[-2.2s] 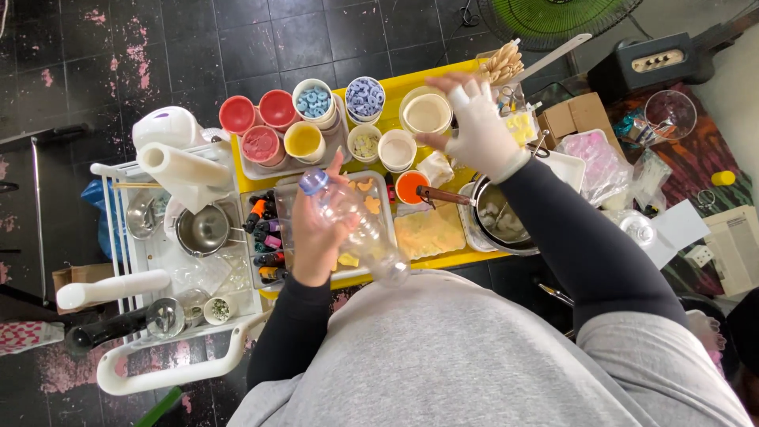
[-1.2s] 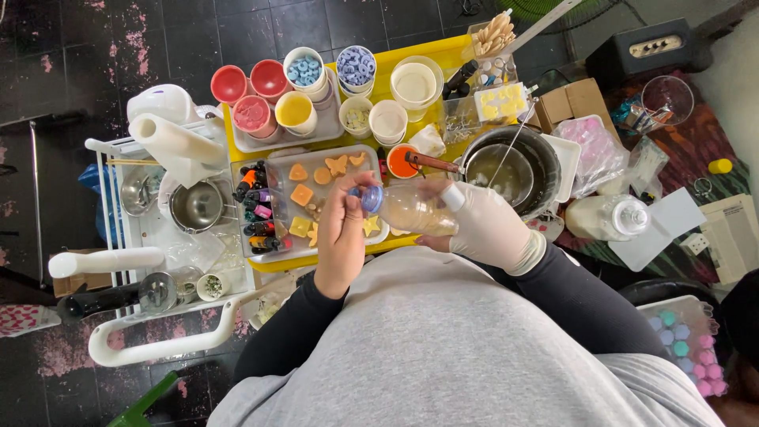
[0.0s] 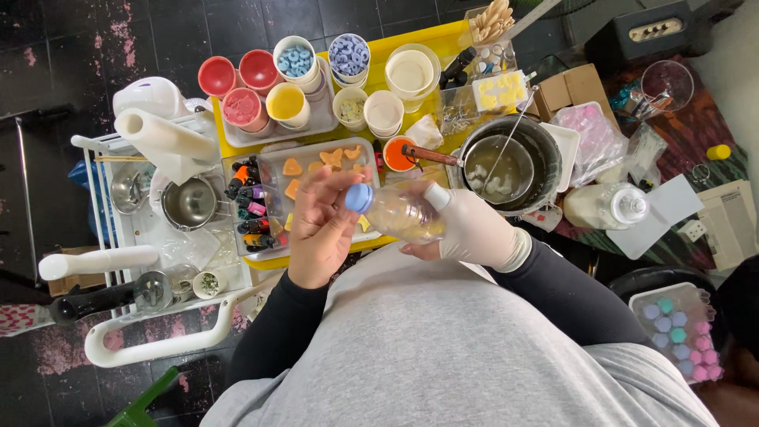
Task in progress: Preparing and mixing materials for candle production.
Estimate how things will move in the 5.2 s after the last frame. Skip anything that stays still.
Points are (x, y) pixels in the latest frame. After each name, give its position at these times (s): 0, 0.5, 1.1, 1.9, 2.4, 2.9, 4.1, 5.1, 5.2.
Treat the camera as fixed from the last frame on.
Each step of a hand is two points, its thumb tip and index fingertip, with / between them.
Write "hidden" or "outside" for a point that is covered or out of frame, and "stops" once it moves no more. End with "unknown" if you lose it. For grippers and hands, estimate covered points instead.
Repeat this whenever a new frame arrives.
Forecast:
clear plastic bottle with blue cap: (406, 211) (403, 218) (375, 224) (123, 257) (182, 252) (171, 286) (196, 248) stops
small steel saucepan with wooden handle: (497, 168) (497, 168) (497, 168) (497, 168) (497, 168) (497, 168) (497, 168) (470, 165) (470, 163)
long thin metal stirring spoon: (509, 139) (509, 139) (509, 139) (509, 139) (509, 139) (509, 139) (463, 149) (498, 186) (487, 196)
left hand: (348, 211)/(327, 166) (355, 213)/(349, 175) (349, 220)/(342, 195) (138, 283)/(112, 280) (241, 241)/(241, 238) (210, 268)/(198, 257) (398, 182)/(400, 156) (398, 177)/(412, 160) (402, 177)/(413, 163)
right hand: (407, 253)/(405, 192) (413, 257)/(407, 197) (405, 254)/(385, 199) (357, 254)/(329, 202) (373, 252)/(355, 218) (386, 225)/(378, 208) (475, 123)/(470, 122) (518, 184)/(511, 186) (499, 196)/(494, 192)

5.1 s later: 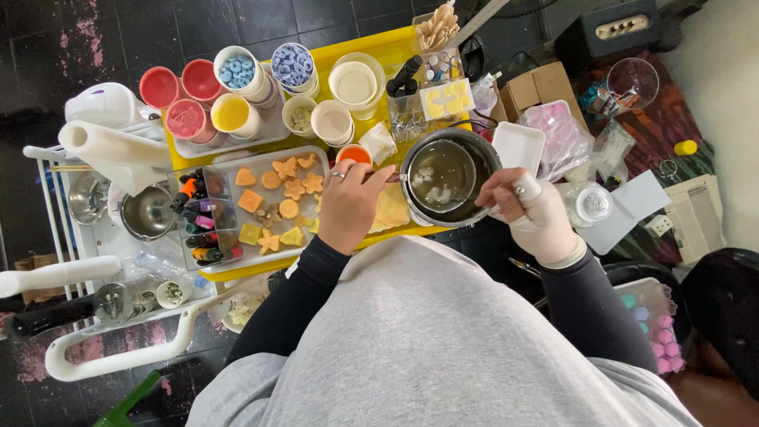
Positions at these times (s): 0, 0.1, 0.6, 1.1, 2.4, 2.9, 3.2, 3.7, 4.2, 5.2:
long thin metal stirring spoon: (477, 192) (465, 203) (468, 199) (470, 197) (476, 183) (476, 180) (456, 191) (458, 193) (456, 202) (460, 181)
right hand: (497, 189)/(490, 191) (477, 202)/(472, 199) (487, 198)/(480, 197) (487, 196)/(482, 195) (489, 178)/(484, 175) (491, 177)/(484, 171) (458, 194)/(449, 189) (457, 194)/(449, 188) (454, 199)/(448, 195) (462, 180)/(453, 172)

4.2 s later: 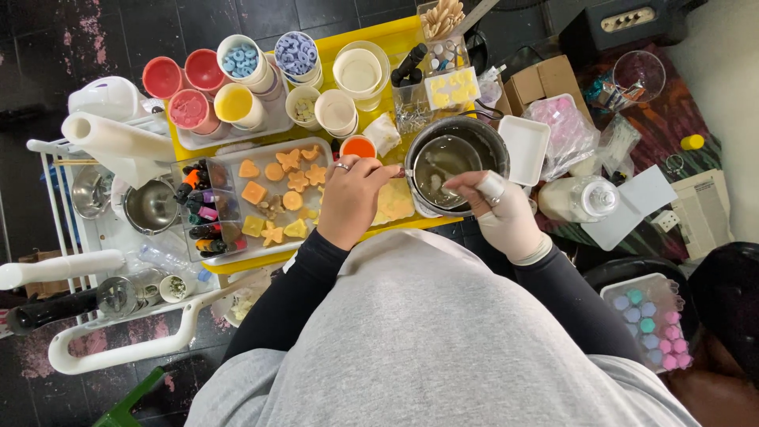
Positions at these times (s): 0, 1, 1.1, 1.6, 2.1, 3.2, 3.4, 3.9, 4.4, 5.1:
long thin metal stirring spoon: (463, 192) (468, 170) (478, 170) (479, 169) (472, 175) (459, 192) (470, 175) (478, 180) (484, 188) (487, 175)
left hand: (379, 180)/(397, 170) (372, 184)/(396, 168) (373, 184)/(396, 168) (373, 184)/(395, 167) (373, 183)/(392, 166) (371, 184)/(391, 169) (369, 185)/(391, 170) (373, 180)/(365, 163) (366, 174)/(367, 172) (370, 176)/(371, 176)
right hand: (459, 191)/(453, 188) (467, 171)/(458, 163) (489, 163)/(479, 155) (489, 167)/(480, 159) (481, 171)/(473, 165) (462, 196)/(460, 179) (481, 176)/(472, 173) (491, 177)/(480, 176) (496, 185)/(487, 183) (508, 168)/(496, 166)

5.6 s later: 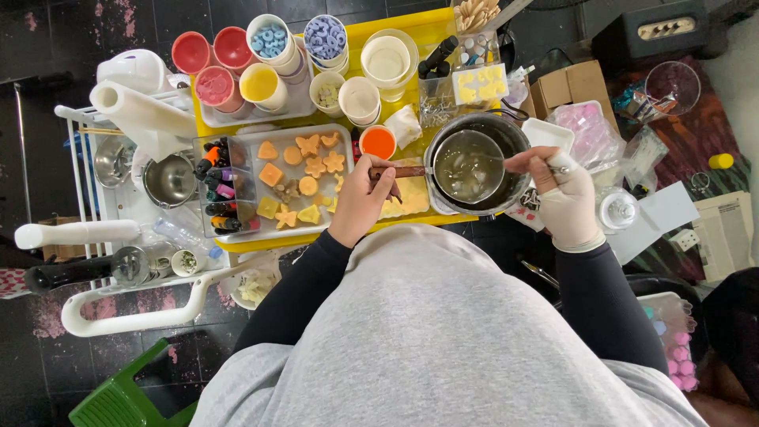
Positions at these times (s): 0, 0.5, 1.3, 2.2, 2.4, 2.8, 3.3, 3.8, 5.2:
long thin metal stirring spoon: (506, 160) (513, 175) (524, 160) (506, 166) (521, 156) (516, 146) (502, 170) (518, 161) (512, 164)
right hand: (540, 154)/(525, 157) (533, 161)/(517, 163) (550, 144)/(534, 148) (526, 153)/(512, 156) (548, 138)/(534, 141) (549, 133)/(535, 136) (515, 157)/(502, 162) (539, 138)/(523, 145) (526, 145)/(512, 151)

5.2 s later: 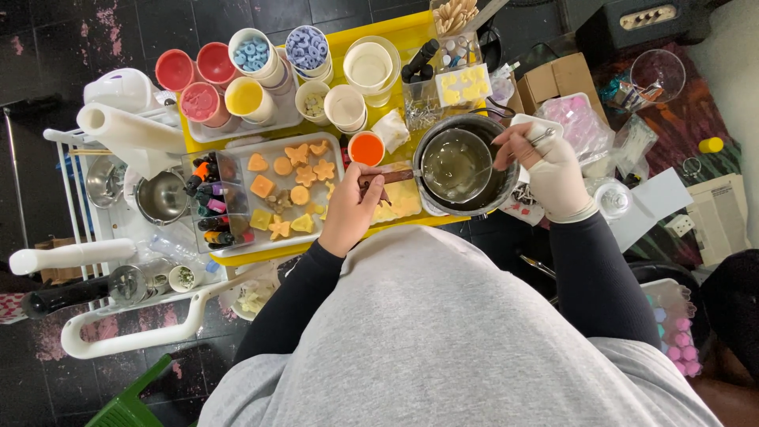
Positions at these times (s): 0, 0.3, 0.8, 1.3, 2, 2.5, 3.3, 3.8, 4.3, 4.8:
long thin metal stirring spoon: (497, 161) (487, 158) (508, 157) (492, 141) (502, 142) (487, 158) (494, 165) (508, 151) (489, 150) (499, 156)
right hand: (509, 142)/(496, 149) (504, 144)/(490, 148) (515, 133)/(503, 139) (519, 124)/(507, 125) (532, 118)/(517, 123) (506, 139)/(495, 145) (505, 149)/(492, 155) (523, 125)/(509, 130) (510, 132)/(498, 137) (510, 134)/(499, 139)

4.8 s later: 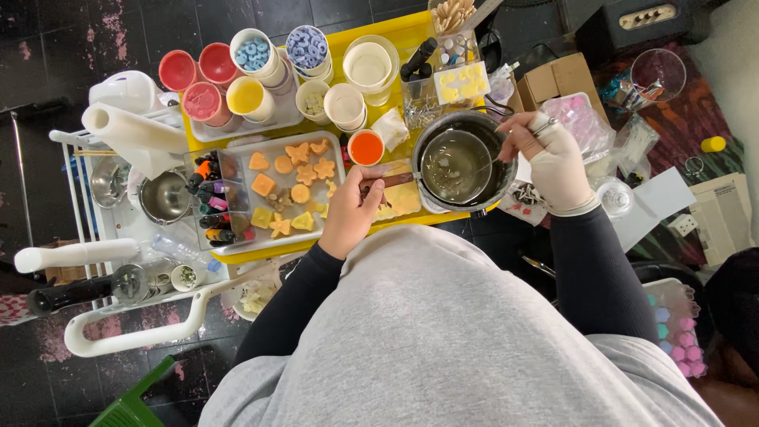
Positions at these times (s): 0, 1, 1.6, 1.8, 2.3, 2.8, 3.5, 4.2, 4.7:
long thin metal stirring spoon: (498, 155) (497, 156) (490, 161) (492, 141) (491, 162) (503, 143) (497, 143) (502, 148) (488, 150)
right hand: (509, 134)/(498, 138) (509, 130)/(498, 132) (503, 137)/(491, 140) (518, 119)/(506, 122) (500, 140)/(491, 145) (525, 116)/(511, 122) (519, 125)/(507, 130) (522, 122)/(508, 128) (508, 133)/(498, 139)

